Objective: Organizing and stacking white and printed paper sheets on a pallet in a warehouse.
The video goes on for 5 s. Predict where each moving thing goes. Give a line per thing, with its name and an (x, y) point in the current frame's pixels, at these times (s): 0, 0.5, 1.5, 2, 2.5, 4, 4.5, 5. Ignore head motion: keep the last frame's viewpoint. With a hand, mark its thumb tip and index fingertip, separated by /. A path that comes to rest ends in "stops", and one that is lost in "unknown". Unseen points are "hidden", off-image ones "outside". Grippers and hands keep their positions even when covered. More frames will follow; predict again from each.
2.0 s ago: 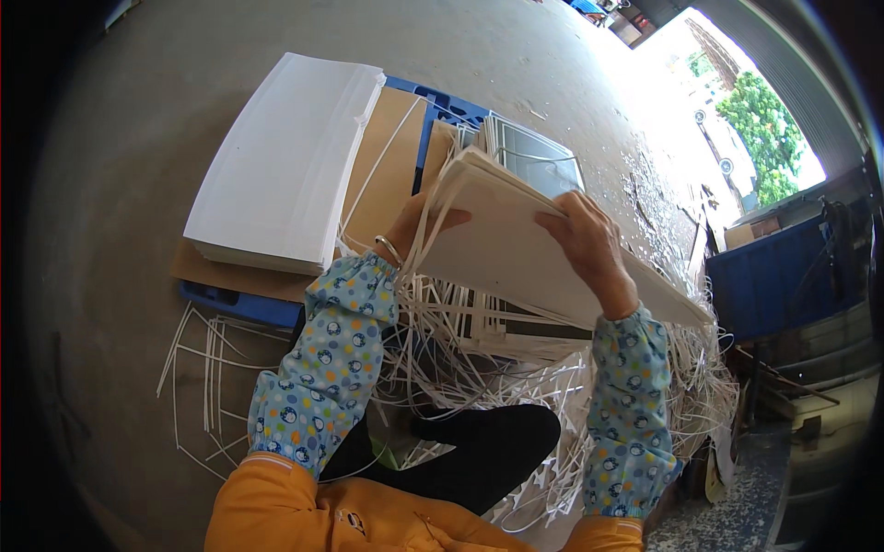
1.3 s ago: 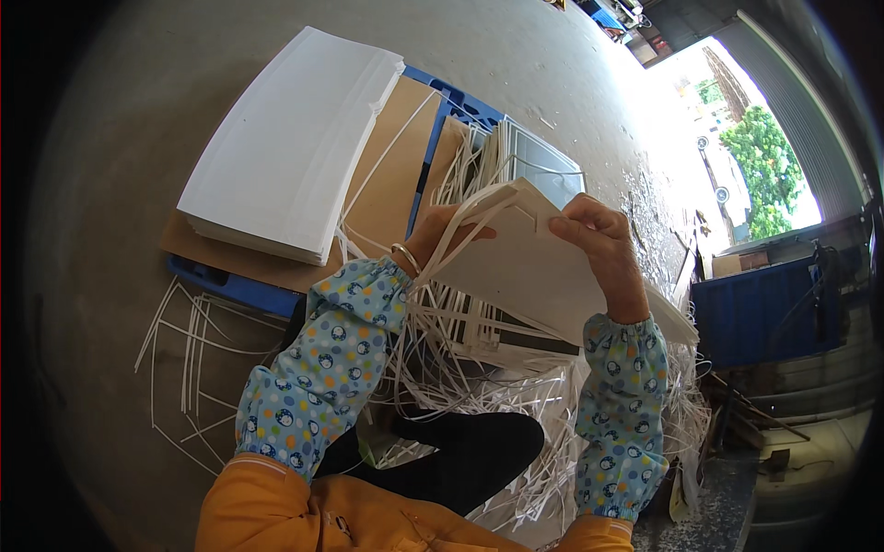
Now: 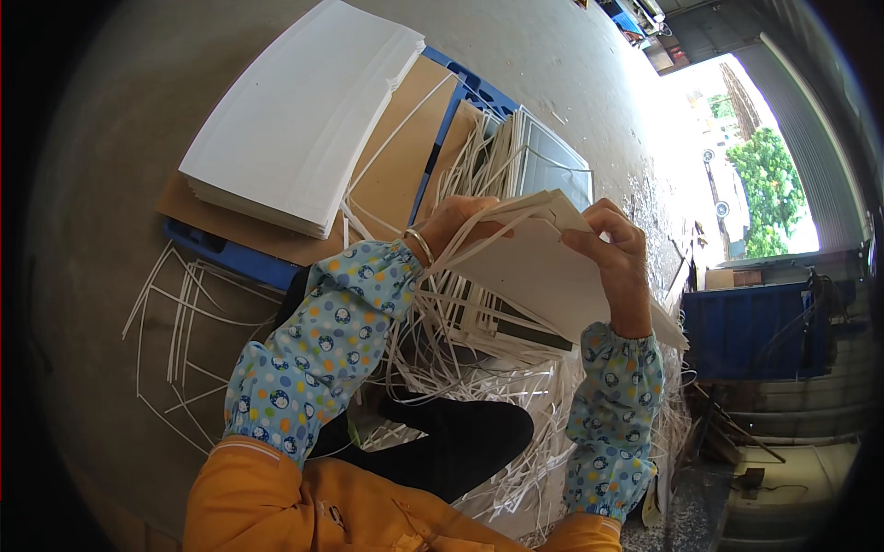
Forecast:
batch of die-cut paper sheets: (550, 276) (547, 273) (558, 278) (545, 280) (522, 263) (529, 254) (528, 259) (547, 295)
bunch of white paper trim: hidden (637, 188) (684, 458) (658, 510) hidden hidden hidden hidden
thin white paper strips: (463, 237) (470, 237) (450, 201) (423, 190) (409, 190) (413, 144) (260, 301) hidden
left hand: (503, 238)/(511, 218) (497, 222)/(498, 217) (489, 209)/(486, 203) (470, 185)/(463, 184) (471, 191)/(470, 185) (422, 95)/(435, 98) (253, 284)/(244, 243) (516, 262)/(515, 190)
right hand: (570, 237)/(575, 239) (652, 216)/(648, 211) (726, 501)/(724, 505) (702, 544)/(697, 548) (569, 458)/(642, 404) (622, 320)/(635, 328) (628, 326)/(641, 332) (621, 328)/(634, 331)

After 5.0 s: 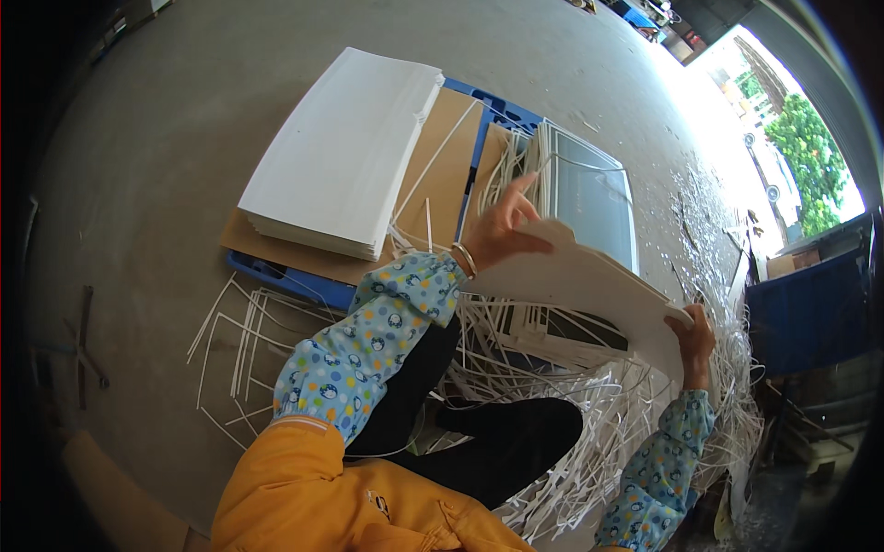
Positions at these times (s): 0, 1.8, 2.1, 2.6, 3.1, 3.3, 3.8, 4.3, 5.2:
batch of die-cut paper sheets: (587, 287) (632, 299) (646, 316) (653, 323) (637, 234) (651, 228) (620, 330) (585, 277) (422, 66)
left hand: (547, 254)/(537, 187) (621, 244)/(621, 246) (618, 252)/(624, 246) (629, 260)/(626, 246) (620, 132)/(622, 121) (640, 149)/(640, 138) (652, 299)/(652, 295) (555, 269)/(558, 242) (372, 216)/(396, 213)
right hand: (669, 315)/(683, 317) (696, 376)/(707, 382) (680, 392)/(696, 386) (656, 370)/(665, 364) (510, 465)/(509, 467) (519, 482)/(520, 483) (681, 340)/(703, 329) (659, 321)/(670, 313) (561, 22)/(581, 31)

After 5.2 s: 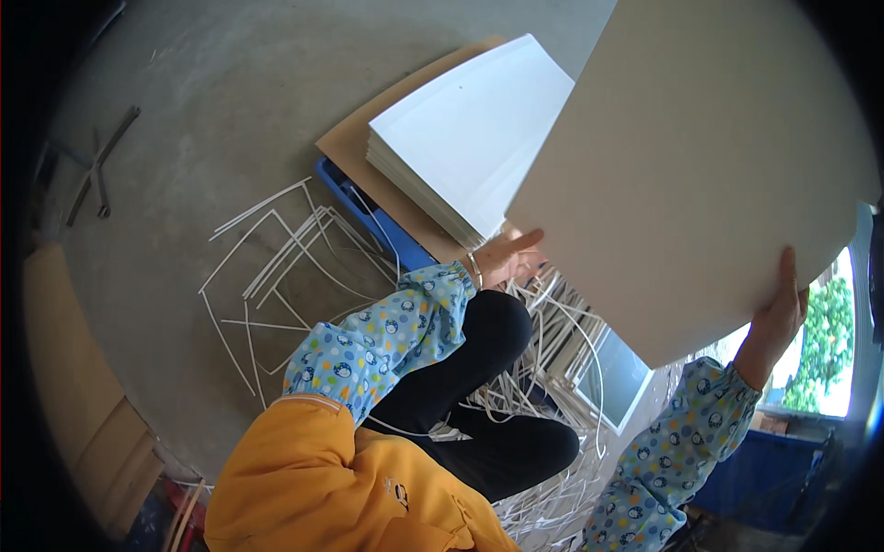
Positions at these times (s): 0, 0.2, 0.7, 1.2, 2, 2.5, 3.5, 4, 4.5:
batch of die-cut paper sheets: (691, 172) (641, 145) (532, 162) (533, 159) (553, 179) (594, 211) stops
batch of green printed sheets: (615, 379) (615, 379) (615, 379) (615, 379) (615, 379) (615, 379) (654, 351) stops
left hand: (534, 233)/(535, 231) (501, 164)/(507, 155) (426, 154)/(421, 150) (420, 152)/(404, 148) (363, 136)/(349, 122) (495, 186)/(500, 168) (573, 384)/(572, 385) (568, 389)/(565, 390) (568, 392)/(567, 388)
right hand: (792, 248)/(786, 243) (765, 205)/(757, 200) (523, 248)/(522, 245) (518, 242)/(521, 246) (502, 262)/(509, 260) (576, 384)/(580, 387) (589, 403)/(586, 401) stops

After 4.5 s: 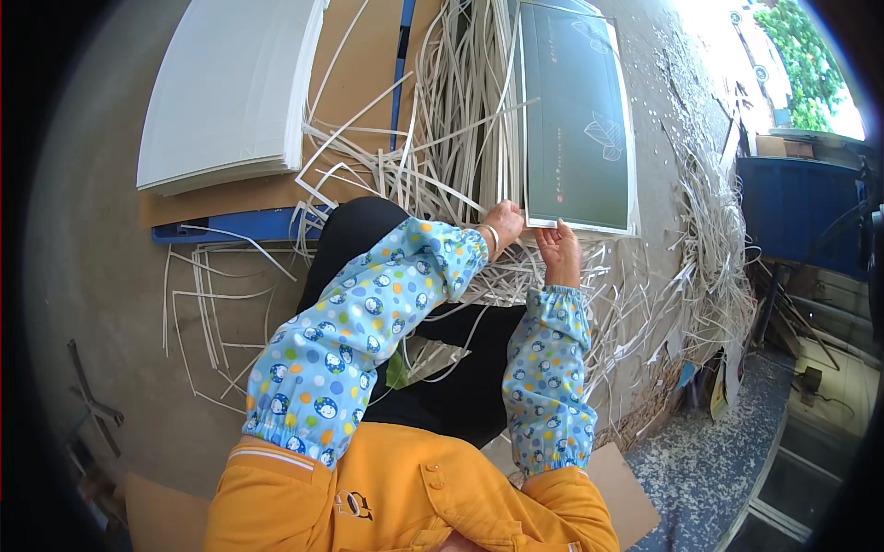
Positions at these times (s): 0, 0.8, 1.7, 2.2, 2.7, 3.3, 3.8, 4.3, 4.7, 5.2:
batch of green printed sheets: (577, 117) (581, 116) (534, 113) (526, 104) (530, 96) (523, 155) (513, 155) (481, 192) (398, 126) (585, 90)
bunch of white paper trim: hidden hidden (607, 146) (598, 150) (606, 147) (577, 229) (578, 232) (547, 341) (383, 218) hidden
left hand: (519, 219)/(518, 213) (530, 221)/(538, 208) (466, 156)/(458, 148) (432, 151)/(418, 149) (442, 151)/(436, 148) (403, 157)/(399, 146) (413, 257)/(447, 219) (378, 238)/(392, 220) (120, 233)/(101, 201) (389, 51)/(388, 36)
right hand: (561, 219)/(557, 218) (574, 219)/(569, 216) (535, 227)/(521, 235) (583, 232)/(586, 230) (591, 227)/(588, 222) (534, 276)/(526, 276) (535, 258)/(531, 245) (553, 280)/(578, 271) (606, 223)/(617, 226) (749, 170)/(763, 180)

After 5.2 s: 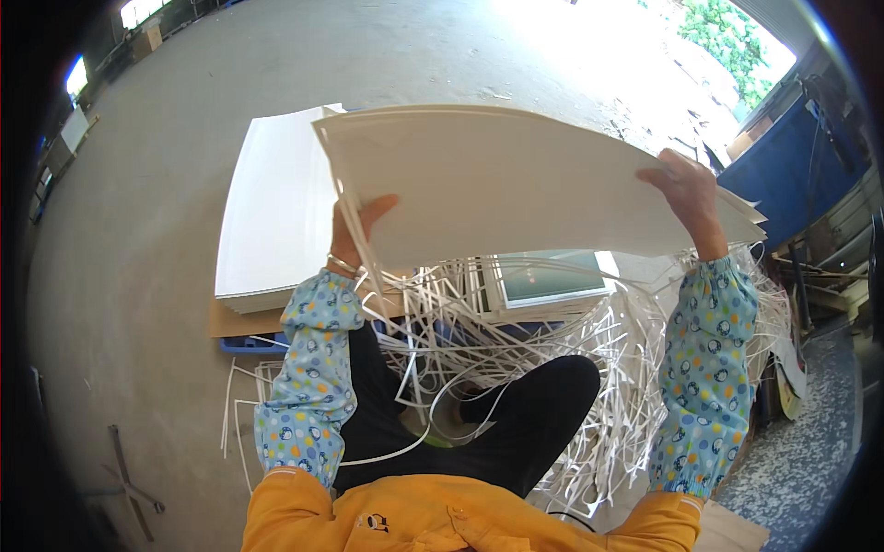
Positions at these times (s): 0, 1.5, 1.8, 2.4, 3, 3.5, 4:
batch of green printed sheets: (525, 186) (518, 199) (514, 212) (524, 219) (500, 212) (545, 222) (531, 233)
bunch of white paper trim: hidden hidden hidden hidden (512, 173) (628, 173) (771, 279)
left hand: (389, 197)/(386, 188) (479, 196)/(476, 189) (485, 196)/(478, 187) (493, 202)/(479, 198) (477, 219)/(470, 208) (451, 205)/(453, 199) (438, 199)/(441, 190)
right hand: (644, 172)/(662, 171) (502, 151)/(516, 153) (501, 149)/(521, 153) (532, 160)/(537, 166) (511, 158)/(522, 176) (669, 105)/(659, 134) (853, 215)/(846, 206)

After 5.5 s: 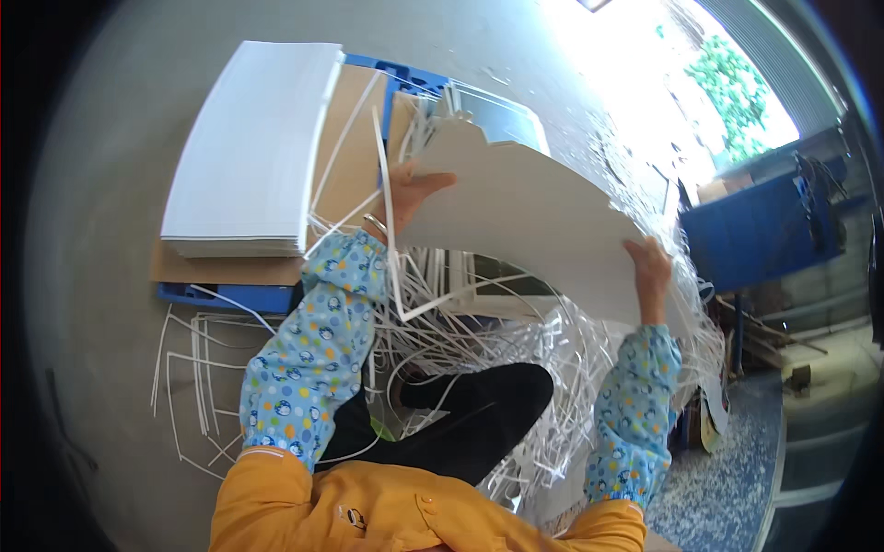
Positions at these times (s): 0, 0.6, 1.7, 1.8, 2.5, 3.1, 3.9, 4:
batch of green printed sheets: (539, 221) (513, 221) (504, 195) (507, 196) (514, 212) (519, 223) (522, 134) (512, 121)
left hand: (450, 178)/(452, 168) (438, 95)/(436, 102) (405, 159)/(381, 120) (411, 156)/(389, 125) (442, 174)/(424, 142) (482, 180)/(482, 161) (414, 246)/(392, 227) (418, 240)/(411, 228)
right hand: (626, 246)/(637, 248) (608, 241)/(623, 244) (613, 224)/(623, 229) (611, 224)/(621, 228) (596, 225)/(614, 232) (568, 231)/(589, 233) (656, 109)/(654, 104) (668, 83)/(663, 83)

